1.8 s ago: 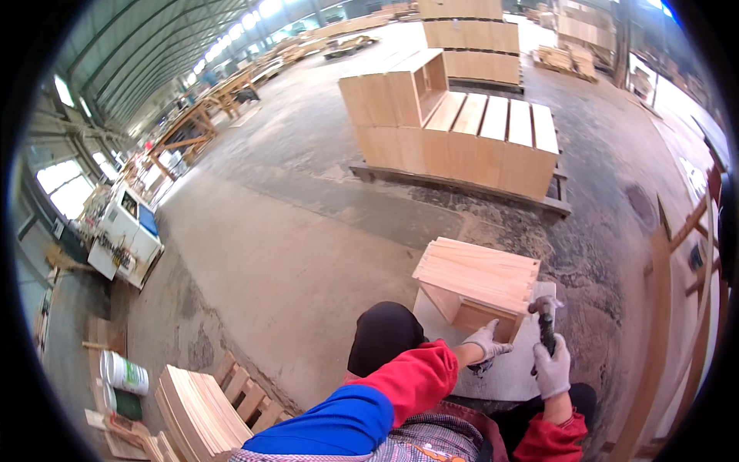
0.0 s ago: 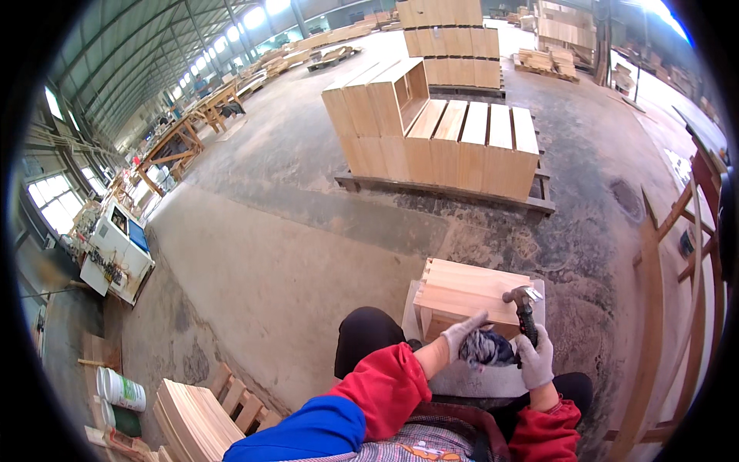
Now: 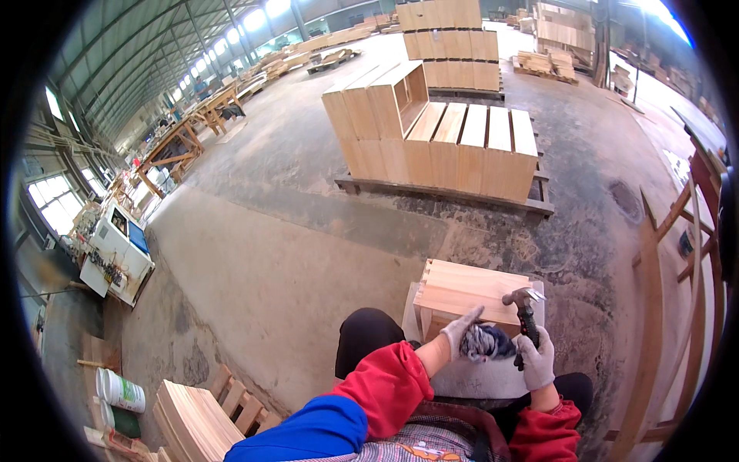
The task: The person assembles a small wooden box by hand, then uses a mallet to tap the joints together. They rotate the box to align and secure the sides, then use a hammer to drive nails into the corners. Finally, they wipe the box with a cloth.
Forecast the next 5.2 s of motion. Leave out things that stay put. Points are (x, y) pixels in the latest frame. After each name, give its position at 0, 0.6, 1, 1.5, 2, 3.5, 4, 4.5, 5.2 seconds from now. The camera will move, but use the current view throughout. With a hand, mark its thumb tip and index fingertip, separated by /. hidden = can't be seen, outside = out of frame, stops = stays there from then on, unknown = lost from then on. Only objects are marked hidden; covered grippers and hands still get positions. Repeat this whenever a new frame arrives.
small dovetailed wooden box: (470, 300) (474, 298) (480, 306) (486, 305) (486, 306) (486, 303) stops
claw hammer with black handle: (527, 318) (549, 324) (545, 324) (574, 313) (562, 312) (562, 279) (566, 270) (566, 258) (553, 240)
blue patterned cloth: (486, 342) (493, 356) (470, 247) (448, 264) (446, 265) (443, 265) (444, 262) (449, 260) (464, 250)
left hand: (484, 311)/(497, 327) (503, 316)/(508, 327) (498, 280)/(496, 260) (494, 287)/(493, 267) stops
right hand: (524, 338)/(526, 335) (544, 337)/(544, 341) (538, 337)/(539, 338) (559, 337)/(562, 329) (550, 334)/(557, 325) (554, 296)/(557, 298) (556, 295)/(560, 293) (550, 284)/(551, 287) (550, 259)/(554, 263)

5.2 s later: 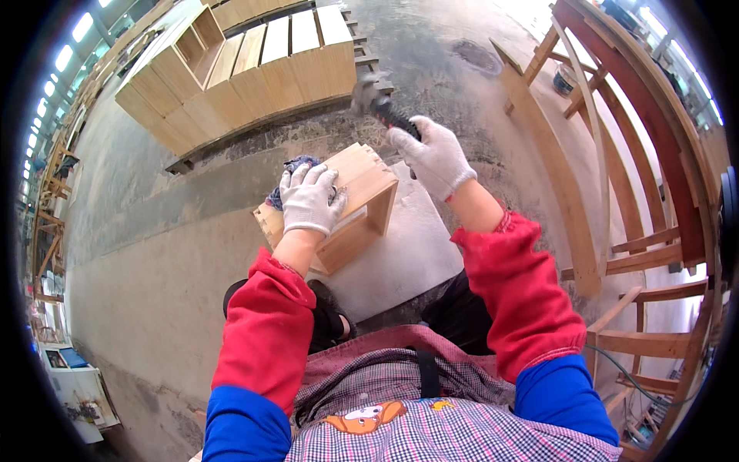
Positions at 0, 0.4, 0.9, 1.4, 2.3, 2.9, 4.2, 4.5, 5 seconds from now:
small dovetailed wooden box: (344, 208) (345, 207) (346, 204) (348, 203) (347, 202) (339, 196) stops
claw hammer with black handle: (388, 113) (396, 106) (406, 95) (423, 108) (414, 140) (407, 153) (398, 117) (389, 100) (389, 114)
blue patterned cloth: (292, 170) (294, 167) (296, 163) (298, 162) (298, 160) (292, 156) (303, 181) stops
left hand: (342, 189)/(332, 171) (341, 193)/(331, 175) (344, 190)/(334, 173) (343, 189)/(334, 172) (345, 188)/(336, 171) (334, 187)/(325, 168) (314, 178)/(302, 171) stops
right hand: (392, 136)/(402, 138) (396, 126)/(406, 135) (402, 131)/(410, 136) (405, 145)/(411, 144) (396, 160)/(407, 162) (408, 173)/(421, 178) (388, 142)/(397, 144) (386, 125)/(397, 130) (380, 134)/(390, 137)

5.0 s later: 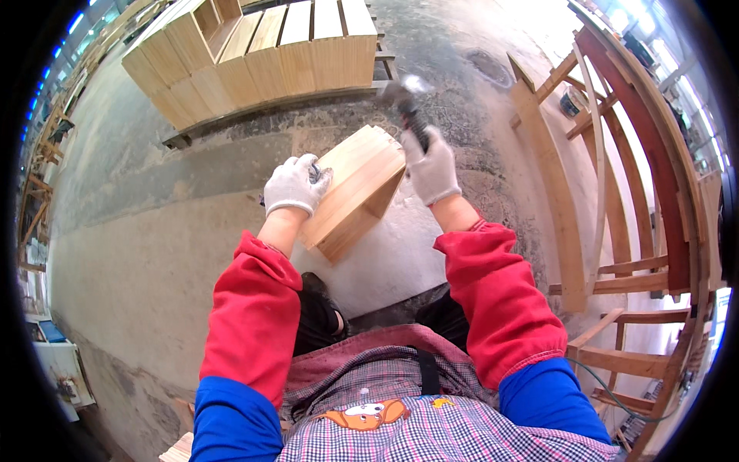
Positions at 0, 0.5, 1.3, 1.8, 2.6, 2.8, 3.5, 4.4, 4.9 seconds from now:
small dovetailed wooden box: (348, 191) (347, 193) (349, 195) (350, 191) (350, 189) (350, 189) (359, 188) (363, 212) (365, 213)
claw hammer with black handle: (411, 118) (413, 140) (441, 175) (404, 228) (391, 207) (393, 208) (392, 204) (486, 199) (455, 207)
blue patterned cloth: (313, 174) (310, 177) (309, 175) (309, 176) (305, 177) (304, 178) (317, 173) (324, 186) (327, 186)
left hand: (326, 175)/(312, 163) (325, 172)/(311, 161) (324, 172)/(310, 160) (320, 171)/(309, 162) (314, 174)/(305, 163) (315, 175)/(305, 164) (327, 172)/(317, 159) (337, 185)/(333, 171) (338, 186)/(335, 172)
right hand: (401, 137)/(408, 141) (411, 155)/(423, 159) (437, 190)/(445, 192) (398, 232)/(397, 239) (387, 208)/(386, 216) (387, 206)/(384, 210) (386, 204)/(388, 214) (473, 222)/(485, 196) (454, 224)/(465, 204)

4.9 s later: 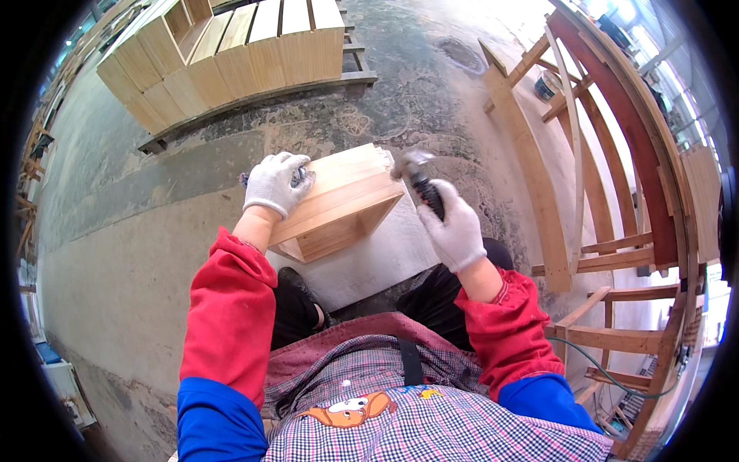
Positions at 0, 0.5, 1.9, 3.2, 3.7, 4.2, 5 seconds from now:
claw hammer with black handle: (425, 189) (435, 182) (405, 158) (296, 218) (292, 212) (288, 226) (279, 221)
blue patterned cloth: (297, 177) (296, 179) (233, 188) (247, 259) stops
left hand: (307, 177)/(304, 162) (307, 175)/(304, 162) (240, 186)/(237, 172) (298, 233)/(267, 207) (298, 232)/(278, 231) (292, 236)/(258, 203) (291, 234)/(261, 207)
right hand: (424, 207)/(435, 186) (431, 199)/(440, 179) (399, 172)/(409, 160) (296, 254)/(289, 212) (291, 236)/(294, 210) (290, 245)/(297, 225) (291, 245)/(293, 215)

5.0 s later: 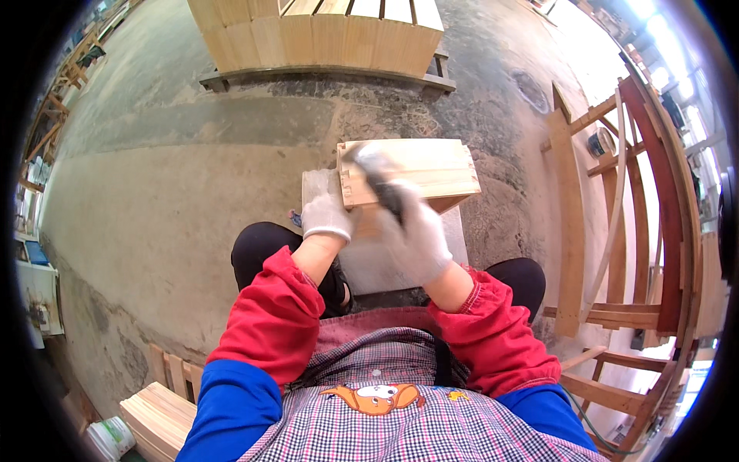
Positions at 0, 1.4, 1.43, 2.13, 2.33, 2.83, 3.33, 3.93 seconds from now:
small dovetailed wooden box: (411, 178) (406, 185) (405, 181) (409, 183) (397, 185) (393, 184) (403, 184) (407, 175)
claw hammer with black handle: (380, 185) (360, 150) (361, 135) (368, 140) (370, 115) (398, 99) (406, 131) (364, 172)
right hand: (385, 211)/(396, 184) (365, 158)/(379, 155) (365, 150)/(379, 149) (370, 158)/(379, 158) (372, 137)/(386, 136) (394, 133)/(401, 127) (377, 167)/(389, 149) (368, 187)/(379, 174)

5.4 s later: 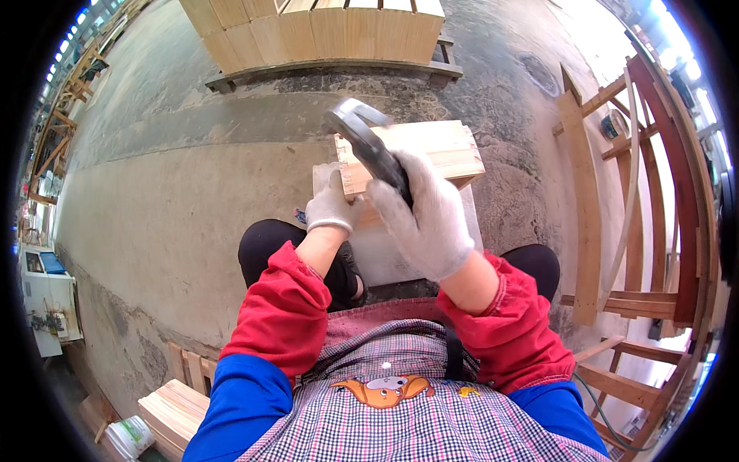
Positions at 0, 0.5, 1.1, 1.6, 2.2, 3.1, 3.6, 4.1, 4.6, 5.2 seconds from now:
claw hammer with black handle: (376, 157) (378, 184) (390, 160) (372, 126) (366, 156) (362, 132) (418, 168) (460, 177) stops
blue patterned cloth: (301, 215) (303, 215) (339, 199) (345, 213) (348, 212) (349, 212) (347, 210) (358, 143) (333, 126) (253, 145)
left hand: (358, 198)/(337, 174) (359, 199)/(339, 174) (365, 205)/(337, 168) (361, 184)/(335, 159) (362, 185)/(335, 160) (358, 182)/(335, 161) (352, 178)/(333, 160) (354, 170)/(341, 132) (336, 135)/(327, 119) (242, 131)/(244, 132)
right hand: (376, 191)/(386, 175) (382, 208)/(392, 194) (394, 182)/(407, 174) (374, 153)/(386, 142) (372, 164)/(385, 158) (365, 143)/(382, 146) (421, 181)/(434, 185) (460, 192)/(459, 194) (454, 196)/(453, 197) (460, 190)/(454, 194)

